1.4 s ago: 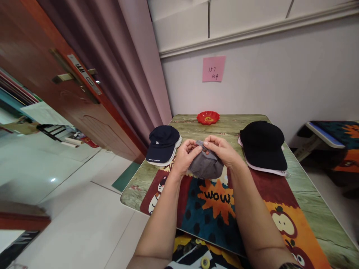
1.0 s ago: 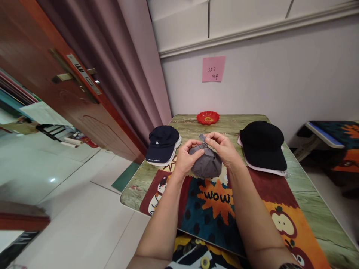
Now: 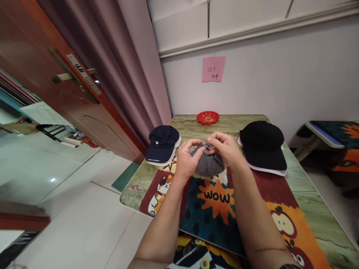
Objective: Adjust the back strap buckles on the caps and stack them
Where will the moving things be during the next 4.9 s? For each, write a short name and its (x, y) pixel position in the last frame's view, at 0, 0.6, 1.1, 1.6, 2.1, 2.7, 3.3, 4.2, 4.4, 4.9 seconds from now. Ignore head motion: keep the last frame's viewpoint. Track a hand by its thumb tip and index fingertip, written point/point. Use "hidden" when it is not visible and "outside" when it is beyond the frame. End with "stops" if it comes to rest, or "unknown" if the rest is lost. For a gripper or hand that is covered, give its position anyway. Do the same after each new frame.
left hand: (204, 148)/(203, 145) (205, 150)/(205, 147) (206, 150)/(206, 147) (204, 150)/(204, 146) (202, 148)/(202, 145) (195, 148)/(190, 138) (196, 145)/(195, 145) (198, 146)/(194, 149) (197, 146)/(195, 146) (199, 148)/(199, 150)
right hand: (205, 139)/(210, 143) (204, 142)/(210, 147) (205, 148)/(209, 147) (205, 154)/(204, 146) (202, 152)/(202, 146) (201, 151)/(202, 146) (202, 151)/(201, 146) (203, 152)/(202, 145) (206, 152)/(205, 153) (208, 147)/(213, 153)

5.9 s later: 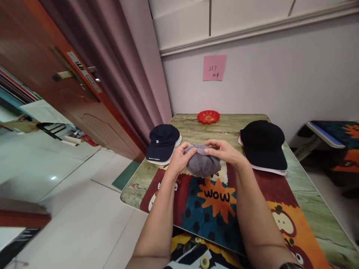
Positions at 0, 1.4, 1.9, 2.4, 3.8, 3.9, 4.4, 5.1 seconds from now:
gray Always cap: (203, 162) (191, 156) (199, 141) (268, 110) (257, 137) stops
left hand: (197, 148)/(193, 152) (160, 133)/(172, 126) (167, 141)/(182, 141) (196, 168)/(198, 172) (196, 170)/(199, 172) (196, 171)/(199, 173) (185, 152)/(186, 151) (154, 130)/(156, 130)

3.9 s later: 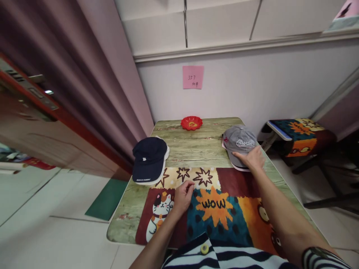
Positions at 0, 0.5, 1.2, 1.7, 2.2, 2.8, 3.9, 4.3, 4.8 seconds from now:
navy blue cap: (149, 158) (149, 158) (151, 160) (149, 152) (190, 165) (200, 173) (198, 175) (197, 179) (195, 175)
left hand: (193, 186)/(195, 186) (179, 168)/(179, 167) (140, 147)/(141, 147) (138, 141)/(139, 141) (172, 148)/(171, 147) (171, 159)/(191, 156) (191, 167)/(190, 162) (190, 167)/(188, 164) (185, 161)/(187, 155)
right hand: (233, 151)/(259, 144) (203, 167)/(205, 159) (205, 168)/(204, 163) (203, 167)/(204, 163) (205, 150)/(193, 152) (218, 149)/(199, 150) (215, 170)/(211, 162) (212, 162)/(211, 161) (205, 157)/(205, 158)

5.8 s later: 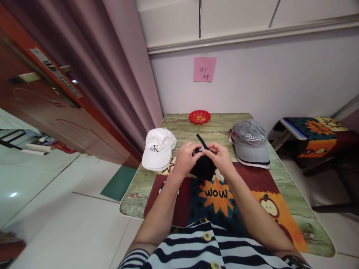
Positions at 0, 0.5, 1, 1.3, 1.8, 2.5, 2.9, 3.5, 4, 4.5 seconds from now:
left hand: (203, 153)/(204, 149) (200, 152)/(202, 150) (202, 151)/(195, 149) (200, 150)/(194, 150) (192, 147)/(190, 148) (194, 148)/(192, 150) (196, 149)/(194, 151) (196, 149)/(194, 151) (199, 151)/(196, 152) (200, 152)/(197, 153)
right hand: (201, 150)/(204, 150) (203, 148)/(202, 151) (202, 149)/(201, 151) (202, 149)/(201, 151) (214, 145)/(210, 147) (203, 152)/(203, 157) (204, 152)/(203, 157) (204, 152)/(205, 156) (203, 153)/(203, 157) (199, 157)/(200, 157)

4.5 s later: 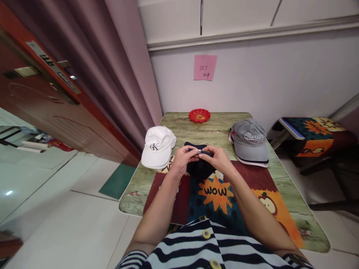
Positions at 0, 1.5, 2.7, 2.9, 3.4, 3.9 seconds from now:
navy blue cap: (200, 166) (200, 162) (194, 160) (194, 160) (196, 159) (200, 160)
left hand: (200, 150)/(197, 151) (197, 150)/(196, 153) (187, 158)/(186, 151) (182, 168)/(184, 155) (168, 145)/(175, 144) (164, 149)/(183, 144)
right hand: (199, 155)/(200, 155) (208, 149)/(205, 149) (211, 167)/(211, 164) (210, 171)/(207, 168) (220, 145)/(210, 143) (219, 147)/(209, 147)

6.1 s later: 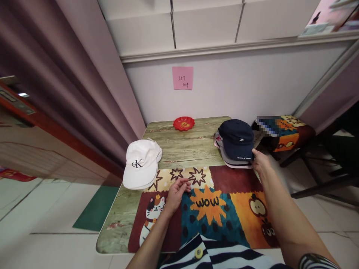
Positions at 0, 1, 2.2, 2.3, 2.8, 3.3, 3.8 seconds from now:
navy blue cap: (237, 140) (232, 142) (232, 146) stops
white CK cap: (141, 163) (141, 163) (141, 162) (139, 160) (176, 171) (181, 175) (188, 166)
left hand: (187, 183)/(189, 181) (189, 184)/(189, 181) (127, 152)/(129, 152) (125, 151)/(127, 150) (159, 162)/(160, 161) (154, 160)/(173, 161) (165, 153)/(169, 150)
right hand: (250, 147)/(250, 147) (227, 151)/(250, 142) (192, 168)/(191, 166) (191, 168)/(191, 167) (193, 149)/(183, 150) (198, 153)/(186, 154) (210, 147)/(206, 142)

